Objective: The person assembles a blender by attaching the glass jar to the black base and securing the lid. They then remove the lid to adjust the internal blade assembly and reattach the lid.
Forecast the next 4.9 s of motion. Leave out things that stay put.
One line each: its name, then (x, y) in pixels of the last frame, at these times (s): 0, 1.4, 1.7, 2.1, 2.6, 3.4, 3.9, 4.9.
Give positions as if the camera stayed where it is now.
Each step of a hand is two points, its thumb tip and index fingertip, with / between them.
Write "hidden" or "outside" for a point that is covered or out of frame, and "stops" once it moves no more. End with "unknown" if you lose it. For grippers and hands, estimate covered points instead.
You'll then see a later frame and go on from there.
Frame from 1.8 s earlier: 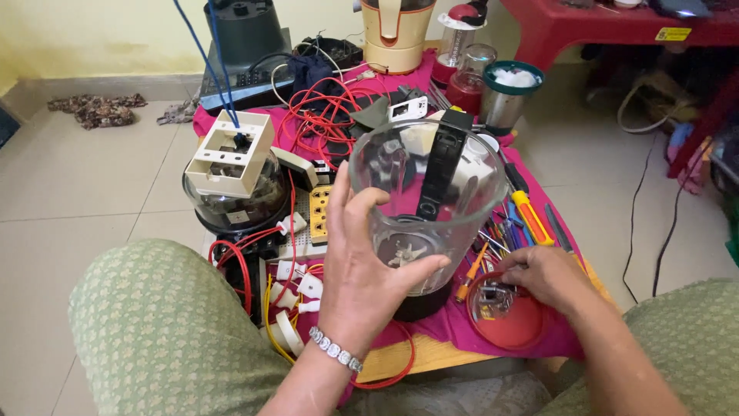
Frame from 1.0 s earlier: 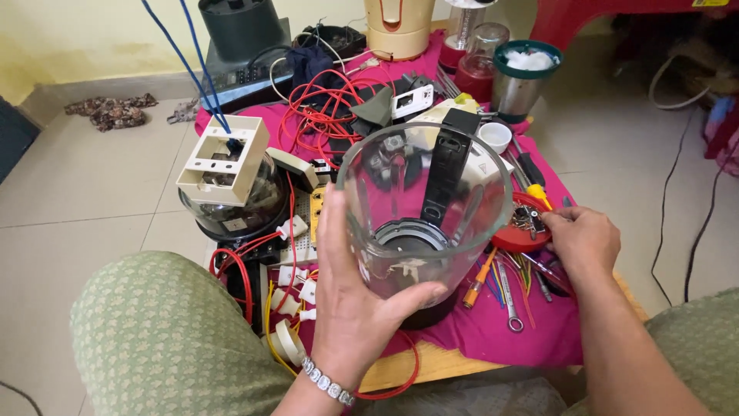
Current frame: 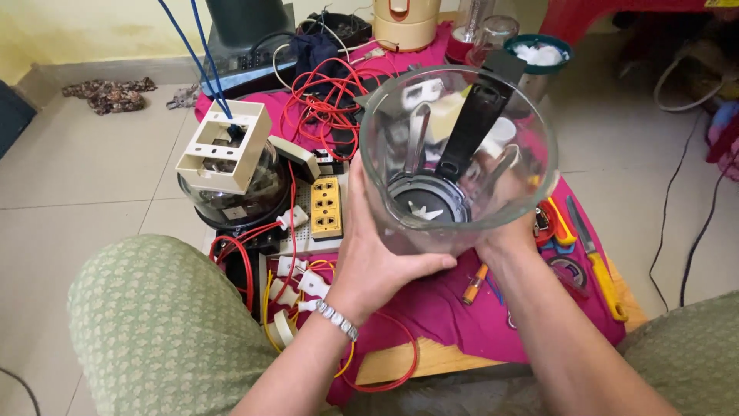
glass blender jar with black handle and collar: (450, 168) (429, 187) (429, 187) (429, 187) (426, 178) (428, 182) (431, 181) (433, 188)
small whitish cotton wad: hidden (459, 85) (457, 93) (444, 92) (455, 81) (444, 92) (382, 101) (456, 99)
left hand: (452, 264)/(354, 155) (462, 100)/(444, 92) (437, 99)/(435, 103) (440, 95)/(442, 104) (390, 114)/(378, 76) (380, 126)/(392, 92) (375, 124)/(388, 102) (412, 110)/(416, 103)
right hand: (485, 164)/(478, 161) (485, 101)/(476, 70) (485, 101)/(476, 71) (459, 111)/(450, 80) (463, 83)/(456, 68) (452, 93)/(450, 86) (390, 102)/(387, 96) (469, 93)/(468, 100)

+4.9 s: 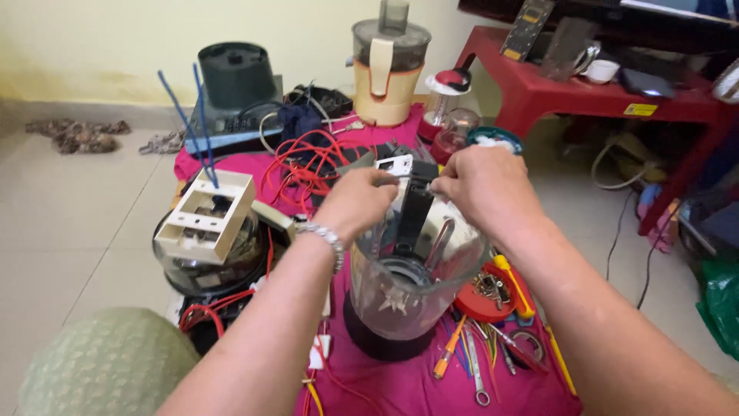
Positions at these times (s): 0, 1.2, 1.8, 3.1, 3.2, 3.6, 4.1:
glass blender jar with black handle and collar: (410, 263) (413, 261) (411, 260) (435, 274) (440, 275) (435, 264) (429, 261)
small whitish cotton wad: (432, 187) (474, 214) (429, 178) (439, 209) (475, 221) (502, 234) (490, 267)
left hand: (394, 193)/(396, 185) (392, 191)/(401, 181) (396, 154)/(383, 177) (437, 216)/(409, 204) (437, 223)/(405, 212) (420, 208)/(385, 200) (416, 203)/(381, 199)
right hand: (444, 184)/(443, 189) (482, 213)/(492, 223) (434, 184)/(435, 183) (450, 219)/(444, 201) (482, 230)/(481, 217) (502, 244)/(494, 233) (504, 270)/(497, 261)

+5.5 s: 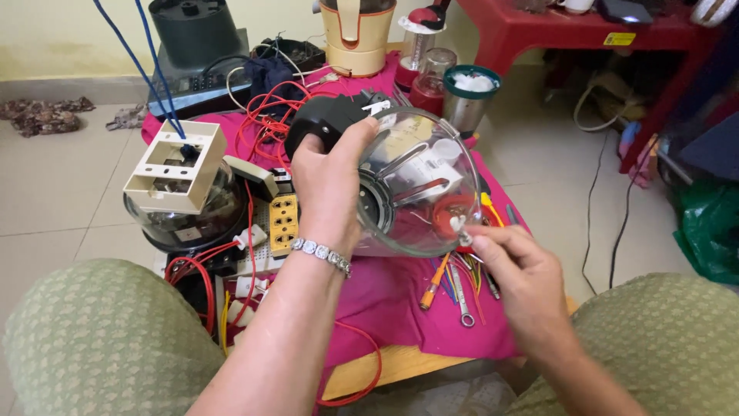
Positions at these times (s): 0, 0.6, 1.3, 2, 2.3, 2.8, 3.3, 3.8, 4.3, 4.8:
glass blender jar with black handle and collar: (404, 183) (410, 184) (399, 183) (389, 183) (385, 183) (389, 183) (400, 187) (407, 190) (402, 193) (415, 203)
small whitish cotton wad: (460, 228) (468, 229) (455, 203) (432, 152) (432, 151) (433, 150) (437, 153) (415, 130) (452, 177) (459, 231)
left hand: (381, 121)/(353, 126) (370, 126)/(364, 128) (362, 124)/(357, 138) (360, 122)/(355, 139) (372, 120)/(348, 133) (380, 121)/(356, 132) (396, 123)/(369, 137) (407, 127)/(380, 134) (382, 126)/(360, 134) (382, 144)/(377, 150)
right hand: (475, 246)/(464, 238) (494, 230)/(479, 235) (458, 212)/(469, 200) (435, 161)/(439, 137) (442, 156)/(470, 115) (441, 153)/(471, 107) (449, 154)/(472, 108) (419, 136)/(434, 85) (463, 176)/(459, 169) (472, 251)/(466, 227)

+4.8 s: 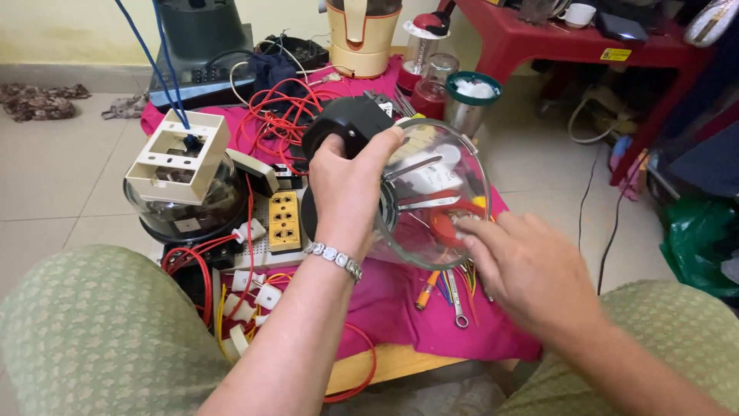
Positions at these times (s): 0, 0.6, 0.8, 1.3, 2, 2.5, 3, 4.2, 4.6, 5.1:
glass blender jar with black handle and collar: (418, 194) (407, 202) (403, 202) (397, 199) (393, 178) (387, 177) (387, 175) (395, 177) (397, 177) (396, 185)
small whitish cotton wad: (458, 224) (415, 255) (397, 265) (380, 252) (355, 232) (347, 232) (355, 241) (432, 234) (455, 203) (379, 246)
left hand: (390, 135)/(383, 142) (376, 144)/(374, 143) (362, 142)/(362, 140) (353, 140)/(357, 135) (351, 116)/(357, 120) (346, 115)/(349, 121) (345, 114)/(349, 119) (350, 113)/(356, 119) (355, 114)/(357, 119) (355, 123)/(357, 128)
right hand: (470, 244)/(465, 221) (402, 308)/(428, 257) (388, 323)/(401, 269) (330, 288)/(349, 241) (366, 240)/(366, 238) (353, 240)/(364, 245) (361, 250)/(373, 246) (438, 251)/(438, 238) (467, 209)/(470, 200) (392, 252)/(384, 251)

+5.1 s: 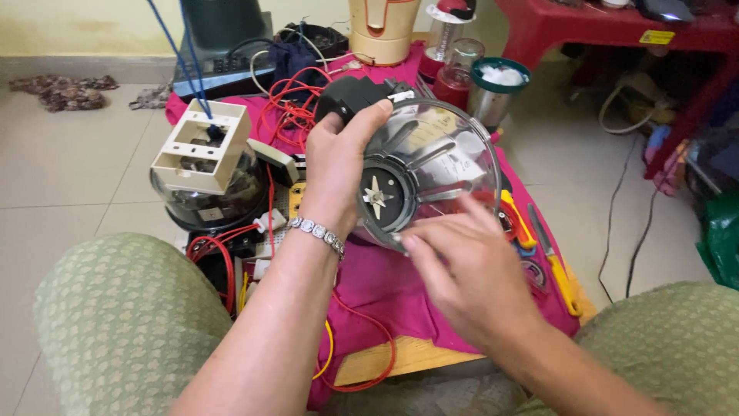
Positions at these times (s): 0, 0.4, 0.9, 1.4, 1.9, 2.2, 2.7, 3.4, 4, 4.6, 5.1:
glass blender jar with black handle and collar: (418, 176) (406, 182) (406, 179) (407, 176) (414, 172) (419, 170) (415, 169) stops
small whitish cotton wad: (400, 238) hidden hidden hidden (362, 134) (374, 121) (367, 131) hidden hidden hidden hidden
left hand: (378, 110)/(379, 117) (374, 122)/(362, 117) (361, 118)/(353, 114) (328, 99)/(358, 105) (310, 89)/(362, 103) (311, 91)/(361, 99) (355, 92)/(369, 110) (368, 99)/(373, 108) (361, 101)/(366, 114) (365, 106)/(370, 118) (367, 107)/(371, 111)
right hand: (413, 245)/(405, 243) (381, 242)/(390, 254) (373, 247)/(337, 234) (347, 228)/(351, 150) (358, 195)/(338, 108) (355, 171)/(391, 99) (354, 198)/(382, 104) (413, 79)/(360, 109) (400, 88)/(332, 141) (390, 88)/(327, 122) (359, 122)/(345, 147)

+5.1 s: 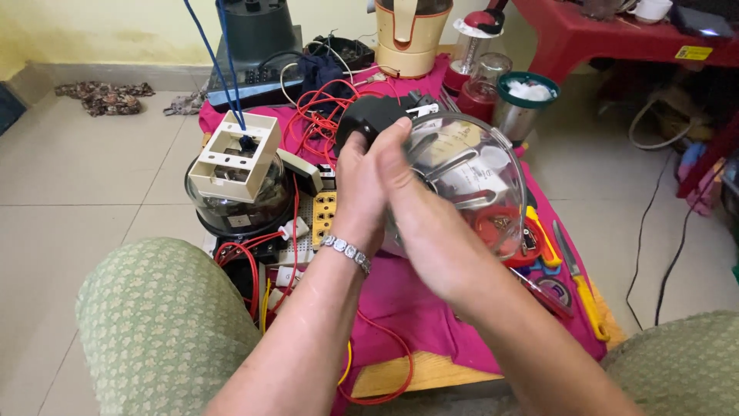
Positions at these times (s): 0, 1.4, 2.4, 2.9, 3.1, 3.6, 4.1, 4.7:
left hand: (398, 127)/(400, 129) (395, 130)/(398, 130) (418, 126)/(403, 134) (392, 123)/(397, 128) (395, 122)/(397, 131) (364, 110)/(398, 124) (352, 106)/(393, 123) (342, 105)/(360, 107)
right hand: (398, 146)/(374, 164) (387, 178)/(383, 201) (378, 122)/(382, 149) (427, 142)/(401, 172) (425, 135)/(393, 167) (420, 127)/(364, 124) (366, 199)/(396, 137) (392, 176)/(385, 159)

